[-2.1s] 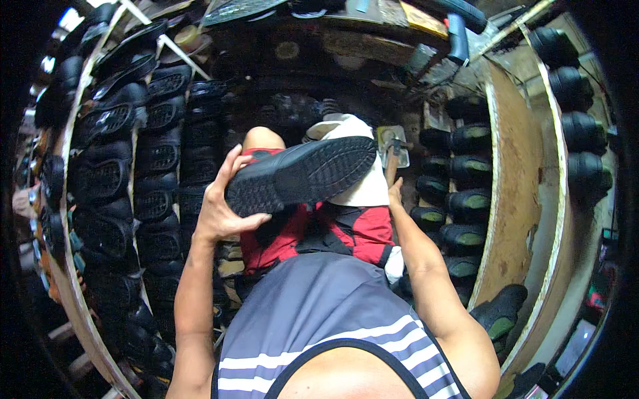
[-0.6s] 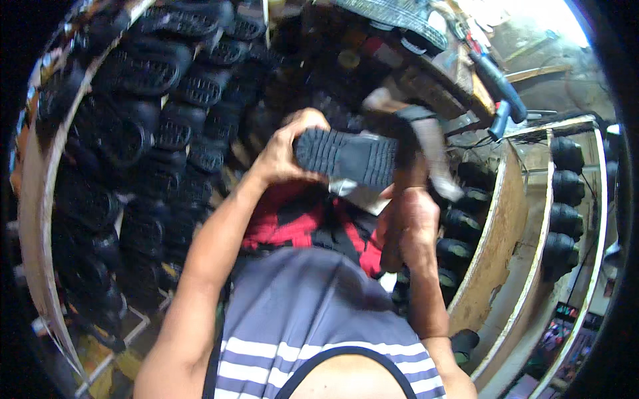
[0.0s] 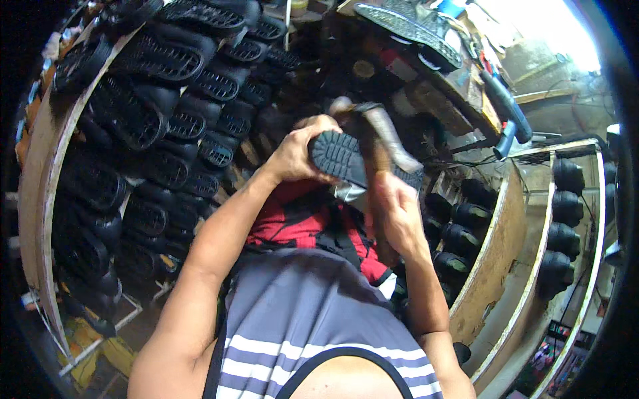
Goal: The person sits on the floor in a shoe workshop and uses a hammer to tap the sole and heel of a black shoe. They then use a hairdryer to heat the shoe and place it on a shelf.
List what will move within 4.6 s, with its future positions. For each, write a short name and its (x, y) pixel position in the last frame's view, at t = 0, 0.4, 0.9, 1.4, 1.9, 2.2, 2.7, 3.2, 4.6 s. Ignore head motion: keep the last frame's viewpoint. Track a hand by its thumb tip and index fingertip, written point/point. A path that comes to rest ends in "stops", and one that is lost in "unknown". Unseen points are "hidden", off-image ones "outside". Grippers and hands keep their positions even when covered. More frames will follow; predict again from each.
black leather shoe with treaded sole: (357, 162) (364, 151) (365, 151) (363, 158) (361, 165) (358, 166) (360, 167) stops
wooden-handled cobbler's hammer: (379, 165) (411, 194) (400, 208) (412, 222) (453, 235) (457, 231) (432, 220) (430, 209) (496, 238)
left hand: (336, 180)/(341, 135) (338, 165)/(342, 125) (329, 164)/(338, 125) (322, 172)/(338, 127) (315, 181)/(328, 129) (314, 184)/(326, 135) (318, 187)/(331, 137) (315, 189)/(326, 143) (322, 188)/(327, 147)
right hand: (380, 171)/(366, 198) (393, 211)/(370, 220) (391, 228)/(389, 229) (412, 235)/(396, 254) (455, 245)/(424, 247) (459, 243)/(428, 245) (438, 218)/(416, 236) (434, 212)/(412, 229) (462, 270)/(436, 240)

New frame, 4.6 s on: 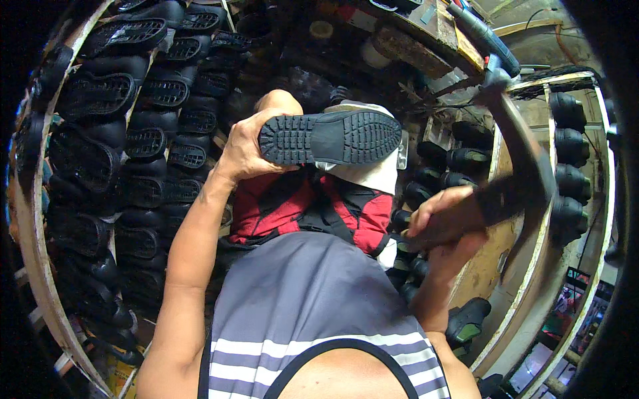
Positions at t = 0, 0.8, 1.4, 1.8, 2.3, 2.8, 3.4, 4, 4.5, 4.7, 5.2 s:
black leather shoe with treaded sole: (329, 139) (333, 154) (332, 165) (333, 170) (329, 169) (333, 155) (376, 165) (379, 167) (379, 167) (379, 165) (372, 169)
wooden-handled cobbler's hammer: (499, 195) (442, 195) (400, 229) (383, 227) (368, 230) (417, 188) (414, 209) (431, 216) (446, 192) (435, 184) (394, 155)
left hand: (294, 166)/(289, 121) (296, 183)/(294, 135) (331, 157)/(335, 143) (326, 148)/(333, 151) (327, 149)/(315, 144) (331, 170)/(320, 125) (366, 196)/(396, 123) (391, 185)/(408, 152) (386, 188)/(400, 152) (383, 188)/(400, 150) (375, 202)/(395, 150)
right hand: (461, 239)/(429, 203) (423, 206)/(410, 205) (381, 233)/(392, 230) (369, 225)/(378, 232) (356, 228)/(373, 223) (404, 189)/(399, 181) (407, 210)/(396, 210) (436, 222)/(407, 223) (433, 189)/(428, 211) (427, 178)/(419, 187) (387, 158)/(398, 153)

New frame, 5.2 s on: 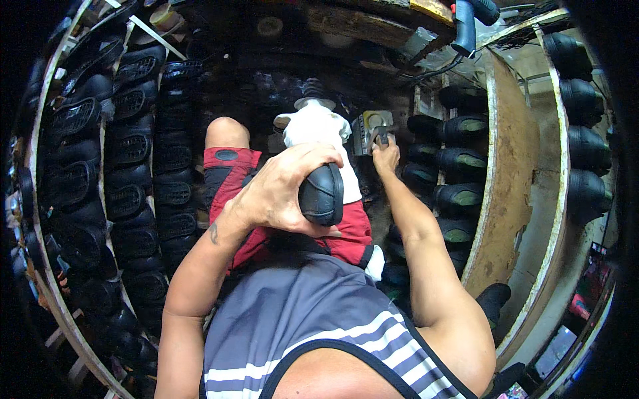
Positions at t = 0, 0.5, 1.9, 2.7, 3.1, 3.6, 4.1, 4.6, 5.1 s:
black leather shoe with treaded sole: (319, 192) (239, 155) (280, 202) (299, 204) (506, 240) (569, 221) (573, 257) stops
wooden-handled cobbler's hammer: (381, 140) (377, 157) stops
left hand: (332, 226)/(341, 163) (221, 124)/(205, 94) (180, 68)/(221, 116) (202, 84)/(243, 88) (233, 119)/(248, 112) (230, 120)/(244, 109) (252, 123)/(268, 115) (186, 82)/(189, 76) unknown
right hand: (374, 145)/(386, 136) (303, 207)/(332, 142) (319, 241)/(290, 197) (323, 259)/(332, 165) (498, 300)/(512, 262) (601, 220)/(594, 213) (558, 299)/(567, 276) (337, 229)/(334, 215) (349, 203)/(346, 189)

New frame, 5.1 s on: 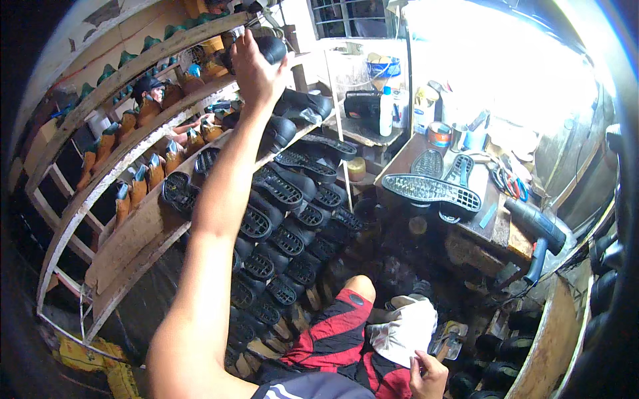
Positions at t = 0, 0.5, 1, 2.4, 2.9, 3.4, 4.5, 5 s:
black leather shoe upper on a last: (260, 52) (213, 56) (402, 277) (451, 358) (408, 335) (388, 338) stops
black rubber sole: (431, 191) (431, 191) (431, 191) (365, 296) (372, 300) (368, 306) (366, 319) (365, 320)
left hand: (287, 58)/(250, 35) (208, 34)/(199, 53) (302, 256)/(340, 247) (340, 240)/(378, 249) (357, 254)/(386, 256) (366, 266)/(396, 270) (375, 271)/(404, 276) (375, 272)/(405, 277)
right hand: (413, 362)/(417, 353) (393, 364)/(398, 354) (416, 339)/(426, 294) (478, 380)/(446, 338) (382, 378)/(431, 341) (366, 380)/(412, 344) stops

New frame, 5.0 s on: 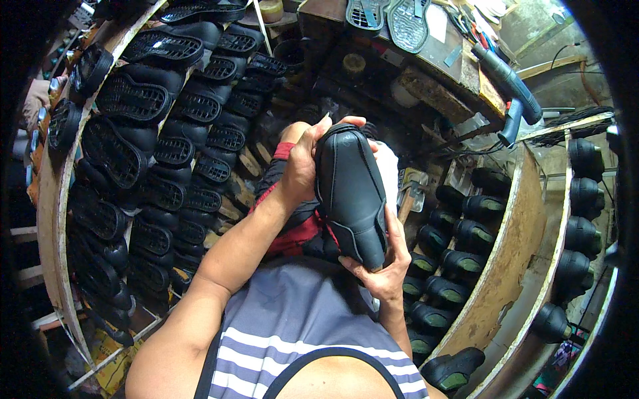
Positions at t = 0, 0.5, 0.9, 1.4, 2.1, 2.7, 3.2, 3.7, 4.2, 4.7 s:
black leather shoe upper on a last: (352, 198) (352, 198) (353, 198) (345, 200) (333, 203) (350, 195) (356, 186) (373, 187) stops
black rubber sole: (321, 184) (322, 185) (322, 187) (307, 180) (359, 150) (312, 190) (317, 194) (331, 192) (330, 198) (330, 201)
left hand: (321, 115)/(364, 119) (322, 116)/(364, 120) (318, 117)/(363, 121) (299, 109)/(349, 108) (269, 116)/(314, 101) (343, 149)/(340, 99) (357, 157)/(330, 81) (367, 183)/(333, 89) (280, 49)/(347, 119) (332, 84)/(350, 111)
right hand: (341, 260)/(386, 206) (341, 261)/(386, 207) (342, 261)/(384, 206) (338, 264)/(382, 205) (332, 274)/(369, 203) (357, 259)/(365, 200) (372, 235)/(366, 187) (406, 219)/(374, 183) (410, 215)/(371, 176) (412, 215)/(374, 164)

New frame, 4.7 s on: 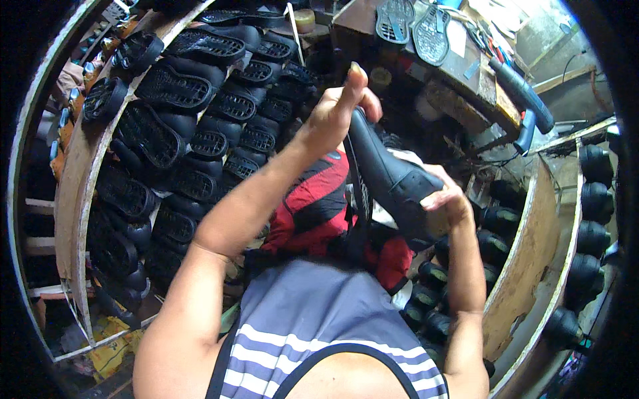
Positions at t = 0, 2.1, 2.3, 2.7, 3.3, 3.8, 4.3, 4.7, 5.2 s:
black leather shoe upper on a last: (395, 182) (377, 160) (377, 161) (377, 170) (354, 183) (356, 188) (355, 190) (351, 190) (349, 201)
black rubber sole: (359, 190) (371, 189) (369, 190) (368, 207) (378, 183) (375, 189) (375, 192) (372, 193) (372, 202)
left hand: (367, 82)/(380, 111) (370, 175)/(360, 164) (375, 174)/(366, 158) (373, 183)/(370, 158) (349, 170)/(365, 176) (356, 172)/(360, 174) (360, 173)/(360, 178) (362, 186)/(351, 171) (362, 199)/(353, 176)
right hand: (433, 210)/(399, 164) (375, 182)/(390, 167) (379, 177)/(402, 151) (363, 183)/(400, 151) (389, 169)/(362, 174) (399, 166)/(361, 170) (394, 170)/(367, 170) (402, 172)/(368, 168) (398, 157)/(381, 152)

